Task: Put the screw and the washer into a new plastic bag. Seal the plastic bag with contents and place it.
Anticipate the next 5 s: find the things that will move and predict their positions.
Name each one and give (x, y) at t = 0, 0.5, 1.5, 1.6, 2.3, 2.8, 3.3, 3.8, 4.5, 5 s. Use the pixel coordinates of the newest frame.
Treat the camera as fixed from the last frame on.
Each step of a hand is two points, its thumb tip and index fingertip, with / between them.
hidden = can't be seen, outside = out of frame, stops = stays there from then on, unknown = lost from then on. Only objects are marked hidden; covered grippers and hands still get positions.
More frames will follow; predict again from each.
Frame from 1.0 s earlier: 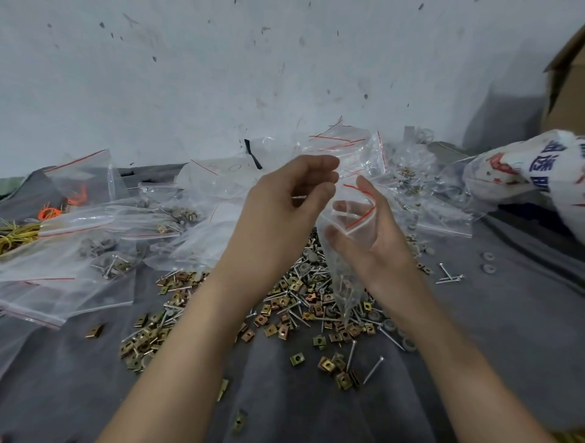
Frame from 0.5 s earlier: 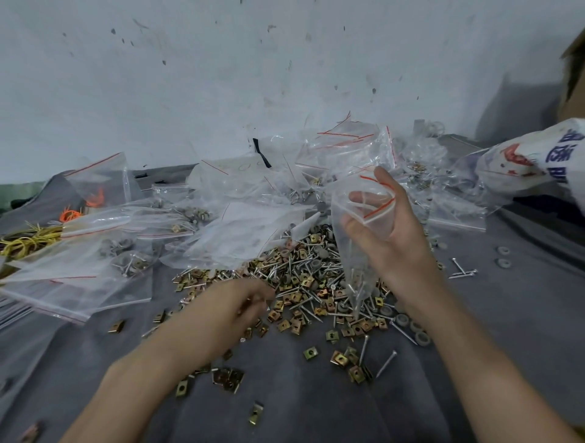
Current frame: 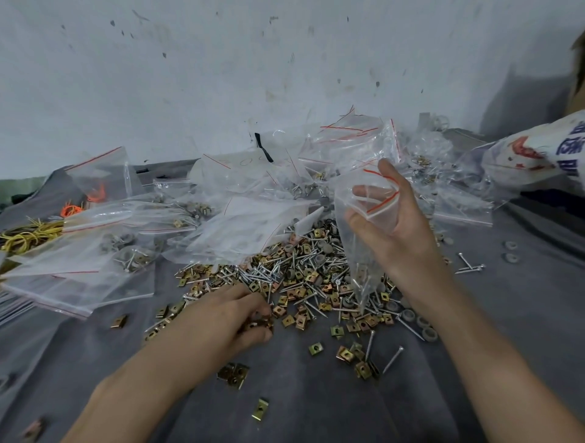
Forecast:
clear zip bag with red strip: (365, 231) (366, 229) (362, 242) (364, 239) (359, 237) (360, 247) (338, 237) (333, 246) (326, 261) (323, 260)
small metal fastener: hidden (277, 282) (336, 163) (354, 170) hidden hidden hidden hidden hidden hidden
left hand: (276, 328)/(276, 310) (278, 290)/(278, 297) (325, 160)/(341, 147) (347, 167)/(364, 150) (315, 189)/(328, 176) (314, 187)/(323, 186) (299, 182)/(301, 196) (293, 194)/(297, 208) (312, 208)/(314, 214) (309, 203)/(315, 209)
right hand: (346, 210)/(377, 160) (351, 213)/(377, 159) (338, 223)/(371, 165) (339, 223)/(373, 165) (350, 210)/(367, 159) (361, 194)/(327, 199) (372, 189)/(347, 184) (341, 182)/(349, 141) (314, 208)/(314, 210) (315, 206)/(318, 211)

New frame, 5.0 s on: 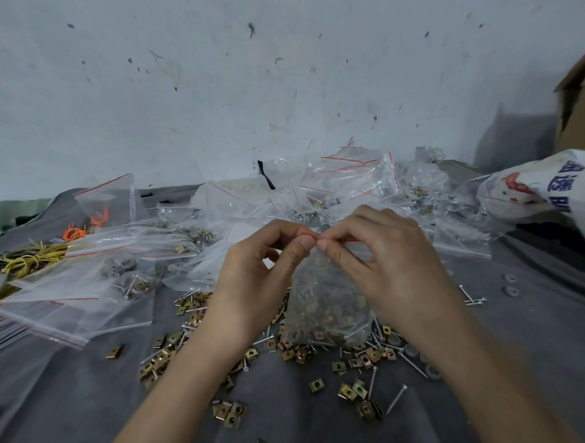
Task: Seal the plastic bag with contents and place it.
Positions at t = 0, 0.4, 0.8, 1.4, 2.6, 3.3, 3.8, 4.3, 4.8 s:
clear zip bag with red strip: (325, 294) (324, 294) (324, 294) (320, 288) (335, 294) (339, 292) (348, 295) (344, 292) (333, 286)
left hand: (312, 238)/(318, 244) (315, 240)/(320, 247) (307, 240)/(312, 249) (289, 234)/(292, 248) (325, 239)/(324, 249) (342, 242)/(340, 243) (339, 235)/(344, 237) (335, 232)/(332, 238) (307, 236)/(310, 243)
right hand: (318, 240)/(321, 244) (322, 246)/(324, 245) (325, 252)/(330, 251) (337, 247)/(341, 248) (338, 248)/(334, 248) (355, 241)/(348, 243) (349, 232)/(353, 242) (347, 226)/(335, 232) (360, 224)/(348, 231)

